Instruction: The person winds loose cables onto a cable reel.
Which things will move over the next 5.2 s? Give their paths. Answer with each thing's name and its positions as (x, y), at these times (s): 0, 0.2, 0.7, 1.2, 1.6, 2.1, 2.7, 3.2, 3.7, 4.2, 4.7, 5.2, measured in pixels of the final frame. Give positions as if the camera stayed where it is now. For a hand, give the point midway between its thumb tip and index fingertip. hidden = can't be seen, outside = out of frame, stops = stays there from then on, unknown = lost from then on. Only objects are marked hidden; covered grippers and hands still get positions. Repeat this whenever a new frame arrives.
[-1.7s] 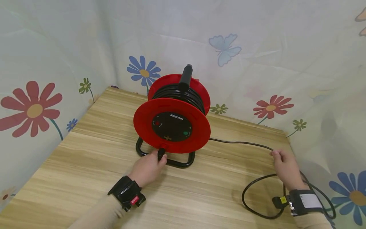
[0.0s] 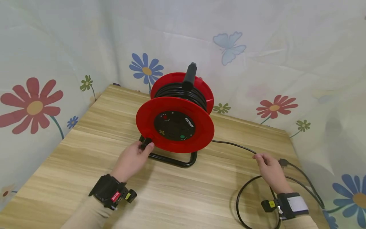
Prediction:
black power cable with plug: (260, 176) (257, 174) (251, 166) (247, 166) (243, 164) (238, 164) (232, 165) (228, 166) (222, 166) (241, 159) (263, 156) (261, 153)
left hand: (154, 148) (152, 146) (148, 143) (147, 138) (145, 135) (146, 129) (149, 123) (152, 119) (158, 117) (155, 119) (156, 119) (158, 121)
right hand: (256, 154) (253, 153) (247, 151) (243, 151) (239, 151) (234, 150) (226, 149) (221, 149) (216, 152) (245, 164) (270, 158) (269, 156)

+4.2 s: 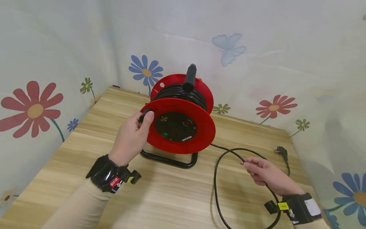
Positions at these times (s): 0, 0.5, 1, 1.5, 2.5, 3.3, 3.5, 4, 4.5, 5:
black power cable with plug: (241, 159) (263, 156) (261, 153) (256, 152) (251, 154) (243, 154) (240, 155) (235, 155) (239, 154) (235, 153)
left hand: (156, 121) (156, 121) (159, 122) (160, 123) (173, 122) (193, 127) (196, 129) (204, 134) (211, 142) (211, 149)
right hand: (245, 164) (270, 158) (269, 155) (266, 155) (256, 155) (246, 155) (243, 156) (237, 156) (239, 156) (236, 155)

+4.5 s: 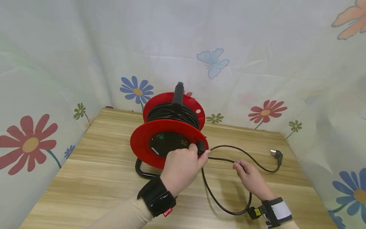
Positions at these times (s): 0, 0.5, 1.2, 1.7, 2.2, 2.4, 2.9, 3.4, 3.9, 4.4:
black power cable with plug: (234, 162) (230, 162) (229, 164) (229, 163) (228, 162) (228, 163) (258, 159) (279, 154) (280, 158) (275, 162)
left hand: (202, 155) (204, 162) (200, 172) (193, 176) (183, 179) (182, 179) (182, 179) (180, 179) (180, 179) (172, 178)
right hand: (235, 165) (231, 164) (230, 165) (230, 165) (229, 164) (230, 164) (260, 161) (289, 157) (294, 163) (283, 166)

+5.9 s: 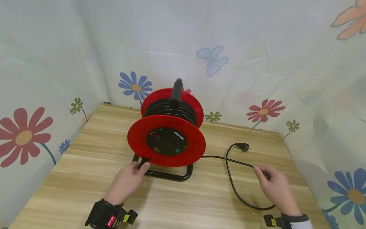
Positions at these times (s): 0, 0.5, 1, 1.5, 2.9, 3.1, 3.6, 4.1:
black power cable with plug: (250, 165) (240, 165) (229, 163) (217, 164) (267, 161) (265, 161) (259, 162) (252, 164)
left hand: (150, 167) (143, 161) (139, 153) (138, 146) (139, 141) (140, 140) (151, 134) (161, 133)
right hand: (255, 168) (244, 167) (231, 165) (218, 165) (273, 160) (270, 160) (261, 161) (253, 163)

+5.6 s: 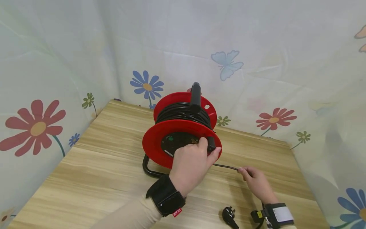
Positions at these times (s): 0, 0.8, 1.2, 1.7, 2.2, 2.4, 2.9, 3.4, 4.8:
black power cable with plug: (240, 170) (235, 168) (241, 168) (244, 168) (254, 169) (251, 169) (239, 172) (232, 172) (213, 167)
left hand: (213, 150) (212, 171) (198, 177) (194, 179) (188, 179) (182, 178) (167, 172) (156, 165) (170, 140)
right hand: (240, 168) (231, 164) (236, 166) (249, 170) (267, 176) (261, 174) (246, 174) (235, 172) (206, 165)

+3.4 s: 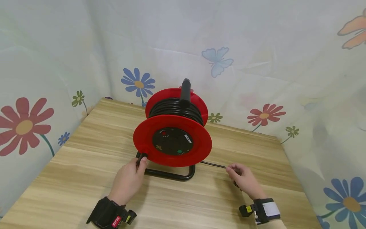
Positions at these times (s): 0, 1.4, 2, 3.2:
black power cable with plug: (224, 167) (206, 163) (203, 162) hidden
left hand: (148, 162) (161, 136) (172, 134) (175, 162)
right hand: (227, 167) (199, 162) (194, 159) (200, 166)

